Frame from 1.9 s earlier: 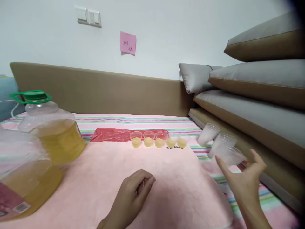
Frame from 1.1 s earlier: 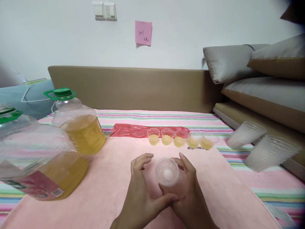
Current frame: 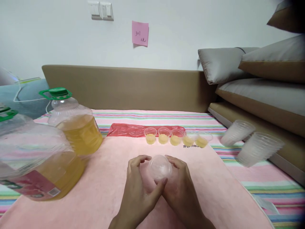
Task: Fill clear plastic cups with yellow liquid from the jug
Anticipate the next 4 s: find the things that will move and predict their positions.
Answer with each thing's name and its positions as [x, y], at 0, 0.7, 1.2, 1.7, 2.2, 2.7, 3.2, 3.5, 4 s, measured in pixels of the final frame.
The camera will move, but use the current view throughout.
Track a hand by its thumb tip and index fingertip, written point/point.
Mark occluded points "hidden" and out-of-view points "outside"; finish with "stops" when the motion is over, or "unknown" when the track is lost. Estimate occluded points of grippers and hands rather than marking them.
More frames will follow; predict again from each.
short stack of clear plastic cups: [161, 170] [166, 167] [210, 156] [283, 172] [280, 175] [279, 175] [279, 175] [287, 178] [287, 178]
clear plastic cup: hidden [142, 159] [144, 167] [151, 172] [154, 172] [154, 171] [154, 171] [155, 173] [155, 173]
left hand: [160, 177]/[147, 159] [143, 164]/[128, 153] [145, 169]/[135, 152] [152, 177]/[143, 153] [153, 178]/[146, 155] [153, 178]/[146, 155] [153, 179]/[146, 156] [155, 178]/[148, 158] [157, 179]/[150, 157]
right hand: [162, 176]/[169, 159] [166, 173]/[173, 156] [204, 160]/[221, 150] [264, 166]/outside [261, 167]/outside [260, 168]/[301, 177] [260, 167]/outside [268, 165]/outside [232, 161]/[255, 151]

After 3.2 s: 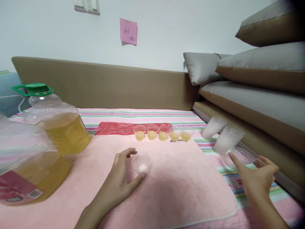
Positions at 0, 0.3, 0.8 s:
right hand: [229, 154]/[258, 159] [232, 151]/[264, 148] [206, 150]/[223, 141]

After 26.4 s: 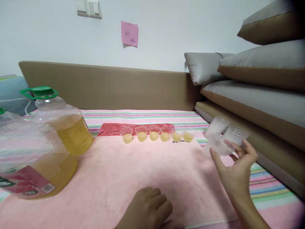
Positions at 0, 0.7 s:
short stack of clear plastic cups: [217, 147] [156, 162]
left hand: [182, 218]/[165, 222] [153, 178]/[138, 156]
right hand: [210, 150]/[242, 139] [155, 170]/[171, 147]

